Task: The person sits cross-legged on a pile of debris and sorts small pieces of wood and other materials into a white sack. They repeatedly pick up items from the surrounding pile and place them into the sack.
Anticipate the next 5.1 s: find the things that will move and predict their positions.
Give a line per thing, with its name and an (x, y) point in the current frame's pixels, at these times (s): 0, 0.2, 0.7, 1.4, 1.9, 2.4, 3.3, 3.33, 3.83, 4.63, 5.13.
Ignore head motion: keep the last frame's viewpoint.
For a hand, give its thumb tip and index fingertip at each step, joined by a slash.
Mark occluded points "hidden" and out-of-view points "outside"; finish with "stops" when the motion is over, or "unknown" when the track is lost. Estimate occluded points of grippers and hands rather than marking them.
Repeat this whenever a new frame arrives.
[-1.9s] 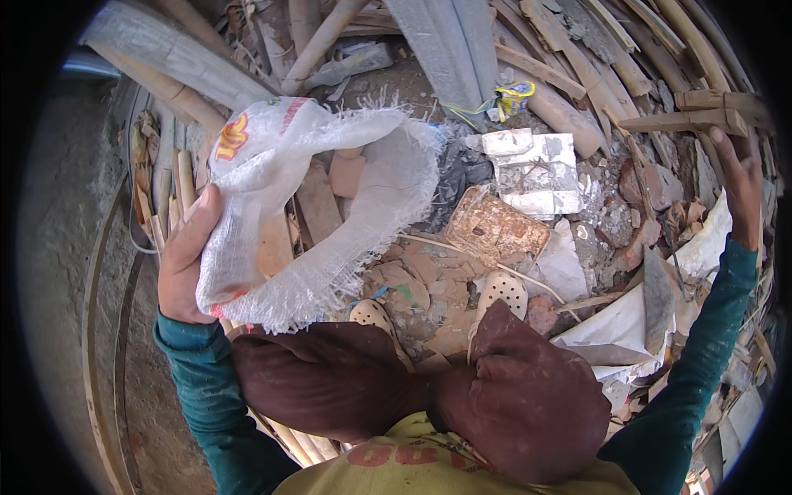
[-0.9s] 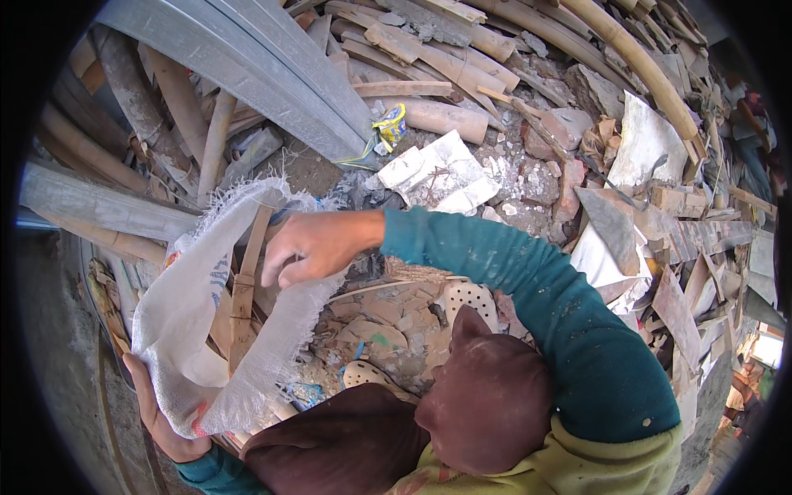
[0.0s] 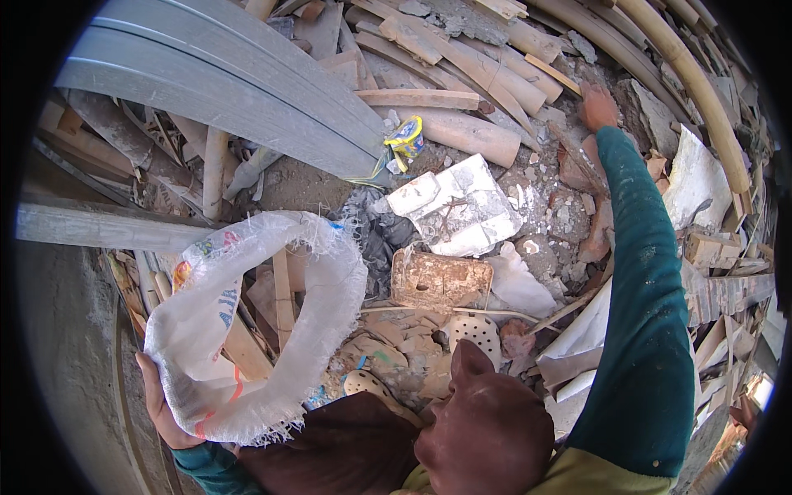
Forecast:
white woven sack: (254, 324) (249, 331) (236, 331) (241, 338) (236, 339) (200, 364) (245, 331) (246, 329) (247, 332) (232, 356) (225, 401)
thin wooden stick: (553, 74) (582, 57) (216, 340) (260, 351) stops
flattened split bamboo piece: (411, 40) (411, 40) (411, 40) (411, 40) (411, 40) (414, 38) (417, 37) (422, 34) (483, 5) (590, 100) (590, 100)
left hand: (138, 359)/(166, 332) (141, 367)/(170, 340) (134, 376)/(153, 344) (151, 385)/(159, 349) (143, 385)/(160, 355) (157, 390)/(181, 365) (144, 379)/(171, 351) (144, 379)/(171, 352) (149, 379)/(171, 348) (144, 383)/(167, 359) (161, 410)/(183, 383)
right hand: (582, 104)/(585, 84) (598, 91)/(604, 72) (256, 329)/(221, 301) (530, 119)/(539, 103) (333, 169)/(323, 142) (382, 46)/(385, 46) (412, 53)/(428, 30) (420, 53)/(435, 30) (511, 4)/outside (453, 65)/(462, 41) (450, 82)/(450, 55)

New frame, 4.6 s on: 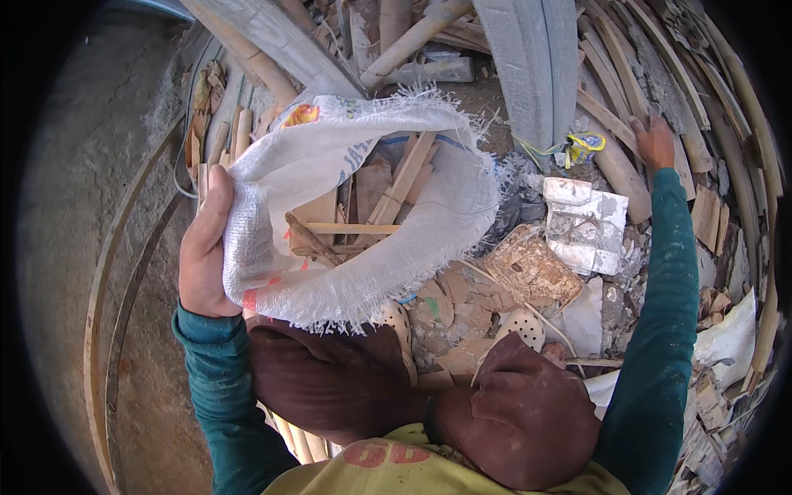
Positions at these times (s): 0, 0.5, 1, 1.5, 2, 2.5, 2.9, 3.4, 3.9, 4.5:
white woven sack: (353, 210) (326, 250) (337, 213) (209, 237) hidden hidden (168, 478) (306, 392) hidden hidden
left hand: (215, 174)/(265, 168) (225, 214)/(275, 202) (246, 281)/(297, 250) (168, 351)/(193, 352) (48, 323)/(66, 315) unknown
right hand: (635, 119)/(650, 106) (646, 134)/(655, 116) (511, 134)/(505, 118) (288, 318)/(275, 294) unknown

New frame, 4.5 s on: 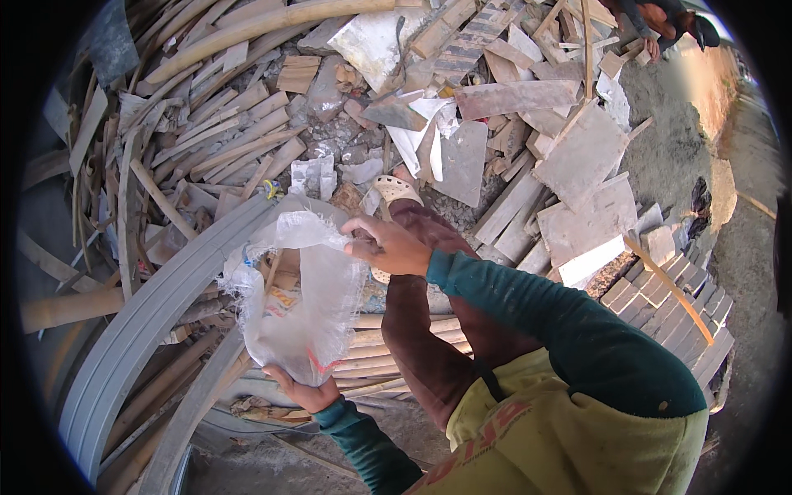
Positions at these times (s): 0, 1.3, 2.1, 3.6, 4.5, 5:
white woven sack: (301, 291) (300, 250) (318, 247) (296, 255) (293, 265) (295, 264)
short grey-brown board: hidden (559, 77) (554, 64) (579, 78) hidden hidden
thick wooden beam offcut: (443, 27) (443, 27) (443, 27) (443, 27) (445, 24) outside
left hand: (264, 372)/(269, 340) (264, 336)/(272, 322) (284, 315)/(286, 291) (274, 355)/(277, 330) (289, 367)/(289, 354) (289, 362)/(290, 344)
right hand: (352, 252)/(351, 235) (550, 81)/(564, 71) (586, 82)/(578, 83) (515, 70)/(513, 67) (435, 50)/(413, 33) (507, 5)/outside

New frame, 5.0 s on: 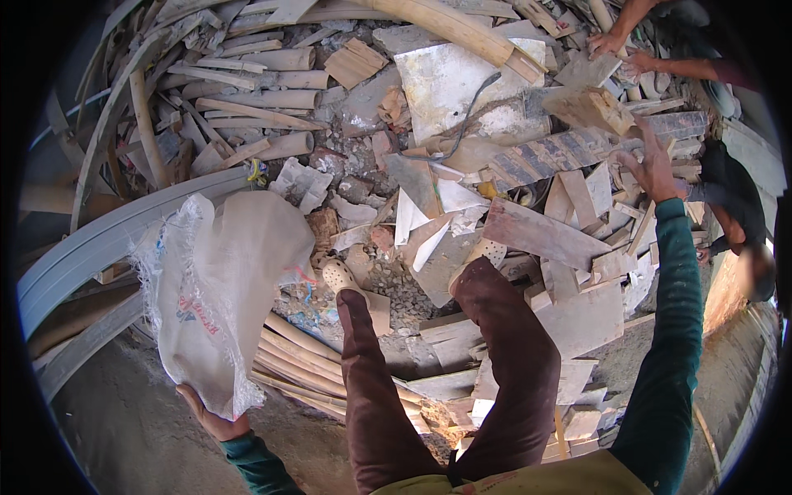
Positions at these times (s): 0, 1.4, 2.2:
white woven sack: (223, 291) (205, 341) (214, 323)
thick wooden beam offcut: (592, 109) (227, 252) (290, 295)
left hand: (178, 389)/(187, 363) (189, 384)/(199, 352) (217, 406)/(222, 382)
right hand: (622, 156)/(634, 118) (255, 368)/(185, 256) (237, 297)/(246, 271)

